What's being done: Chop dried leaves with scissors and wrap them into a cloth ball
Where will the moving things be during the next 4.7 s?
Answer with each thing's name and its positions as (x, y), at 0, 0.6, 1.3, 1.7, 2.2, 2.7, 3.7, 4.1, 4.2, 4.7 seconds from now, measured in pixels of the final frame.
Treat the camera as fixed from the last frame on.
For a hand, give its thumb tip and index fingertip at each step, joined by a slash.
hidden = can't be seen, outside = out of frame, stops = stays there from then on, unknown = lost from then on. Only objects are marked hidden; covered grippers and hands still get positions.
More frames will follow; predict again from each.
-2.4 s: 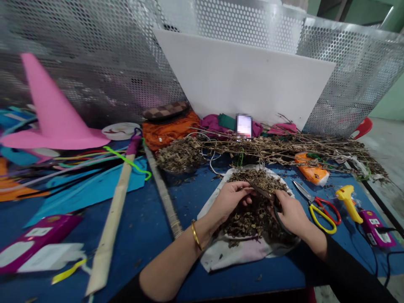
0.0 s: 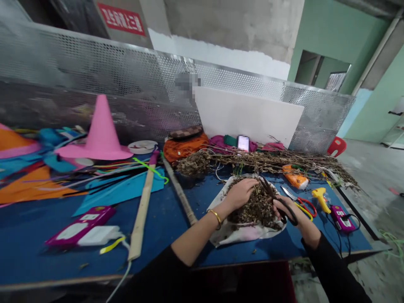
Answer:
black scissors: (275, 198) (281, 210) (298, 184) (297, 176) (293, 178) (298, 186) stops
pile of chopped dried leaves: (256, 205) (249, 198) (252, 205) (250, 203) (250, 206) stops
left hand: (253, 190)/(259, 185) (266, 208)/(272, 196) (276, 203)/(275, 191) (275, 204)/(274, 197) (274, 205)/(274, 196) (233, 180)/(236, 179) (225, 181)/(226, 182) (222, 181)/(222, 183) (231, 184)/(232, 185) (191, 185)/(194, 186)
right hand: (273, 201)/(270, 203) (277, 216)/(281, 200) (299, 189)/(304, 187) (296, 180)/(302, 180) (298, 183)/(298, 183) (279, 186)/(277, 185) (273, 189)/(272, 185) (272, 190)/(270, 188) stops

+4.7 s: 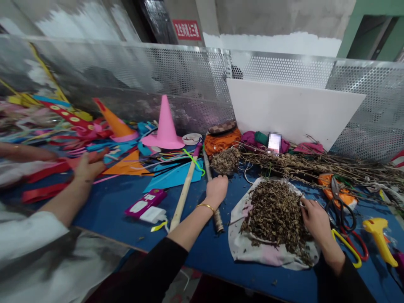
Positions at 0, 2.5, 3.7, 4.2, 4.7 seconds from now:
left hand: (222, 181)/(225, 182) (221, 143)/(222, 145) (224, 147)/(228, 148) (221, 142)/(223, 142) (221, 130)/(225, 129)

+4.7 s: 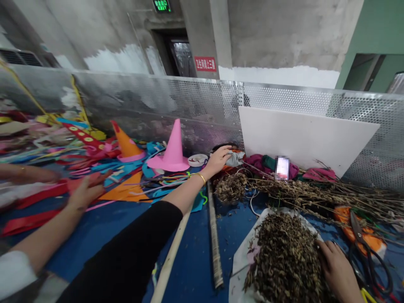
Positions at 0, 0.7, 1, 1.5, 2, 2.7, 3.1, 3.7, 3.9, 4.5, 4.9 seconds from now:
small grey cloth: (234, 158) (223, 200) (280, 243) (298, 261) (296, 262) (296, 265) (299, 267) (300, 267) (300, 269) (296, 275) (296, 276)
left hand: (231, 154)/(235, 153) (213, 200)/(215, 200) (270, 242)/(273, 242) (288, 266)/(288, 247) (274, 239)/(275, 236) (284, 250)/(279, 237) (282, 250)/(282, 236) (283, 246)/(280, 230) (283, 245)/(281, 231) (283, 245)/(282, 233) (281, 242)/(280, 231)
right hand: (323, 252)/(315, 242) (321, 248)/(314, 235) (295, 271)/(291, 247) (310, 282)/(302, 274) outside (303, 260)/(298, 242) (306, 244)/(300, 239) (306, 241)/(301, 240) (305, 243)/(300, 240) (295, 250)/(292, 250) (302, 247)/(300, 251)

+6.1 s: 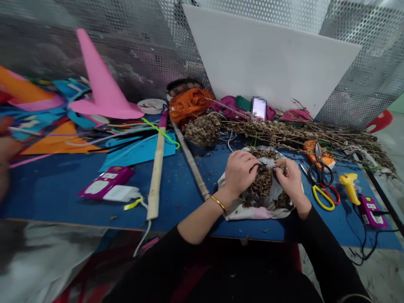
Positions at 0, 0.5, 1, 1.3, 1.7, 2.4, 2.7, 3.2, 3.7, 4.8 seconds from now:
small grey cloth: (270, 179) (271, 181) (271, 180) (271, 179) (272, 178) (274, 178) (273, 181) (273, 181) (273, 180) (268, 188)
left hand: (258, 165)/(261, 165) (265, 166)/(270, 165) (257, 170)/(257, 173) (259, 160)/(261, 161) (261, 158)/(262, 159) (265, 168)/(267, 167) (272, 171)/(273, 162) (277, 167)/(274, 172) (273, 169)/(274, 166) (246, 159)/(248, 156)
right hand: (279, 169)/(276, 168) (275, 174)/(273, 174) (282, 170)/(281, 167) (283, 169)/(279, 161) (283, 168)/(279, 164) (280, 170)/(277, 166) (279, 172)/(276, 160) (280, 172)/(271, 173) (282, 170)/(281, 156) (334, 162)/(338, 157)

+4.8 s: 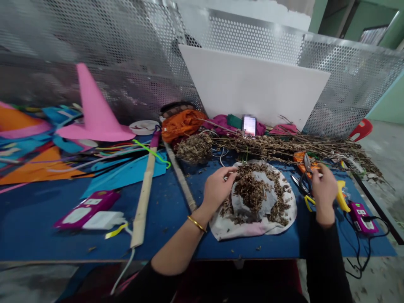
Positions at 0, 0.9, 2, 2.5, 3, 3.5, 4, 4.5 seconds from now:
small grey cloth: (260, 200) (264, 190) (270, 164) (267, 162) (271, 160) (272, 162) (267, 161) (266, 166)
pile of chopped dried leaves: (252, 190) (252, 194) (254, 196) (256, 199) stops
left hand: (236, 173)/(239, 170) (258, 200)/(257, 177) (241, 179)/(248, 171) (244, 183)/(250, 175) (258, 166)/(261, 162) (249, 157)/(254, 156) (246, 155)/(249, 158) (249, 154)/(252, 156)
right hand: (321, 170)/(325, 164) (269, 180)/(271, 182) (281, 148)/(285, 151) (281, 144)/(285, 148) (284, 143)/(288, 146) (298, 148)/(301, 151) (291, 152)/(294, 156) (290, 156)/(292, 160)

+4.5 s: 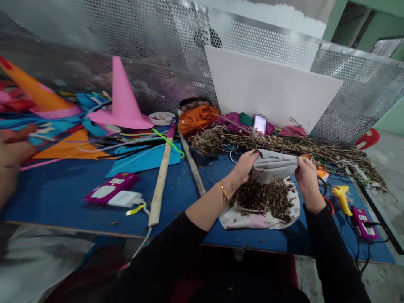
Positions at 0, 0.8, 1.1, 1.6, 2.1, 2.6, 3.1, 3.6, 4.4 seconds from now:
small grey cloth: (275, 165) (278, 177) (291, 183) (327, 191) (358, 197) stops
pile of chopped dried leaves: (265, 196) (265, 196) (265, 196) (265, 196) (260, 188) (264, 187) (263, 183) (260, 189) (260, 189)
left hand: (261, 152)/(263, 155) (276, 174)/(281, 171) (281, 183)/(289, 175) (251, 169)/(254, 169) (259, 182)/(257, 183) (261, 182)/(262, 179) (264, 198)/(263, 174) (241, 164)/(243, 165) (249, 165)/(249, 165)
right hand: (299, 157)/(300, 162) (283, 175)/(283, 164) (297, 181)/(296, 177) (354, 187)/(360, 183) (269, 185)/(264, 178) (276, 183)/(274, 180) (267, 190)/(269, 174) (286, 175)/(283, 172) (280, 178)/(277, 177)

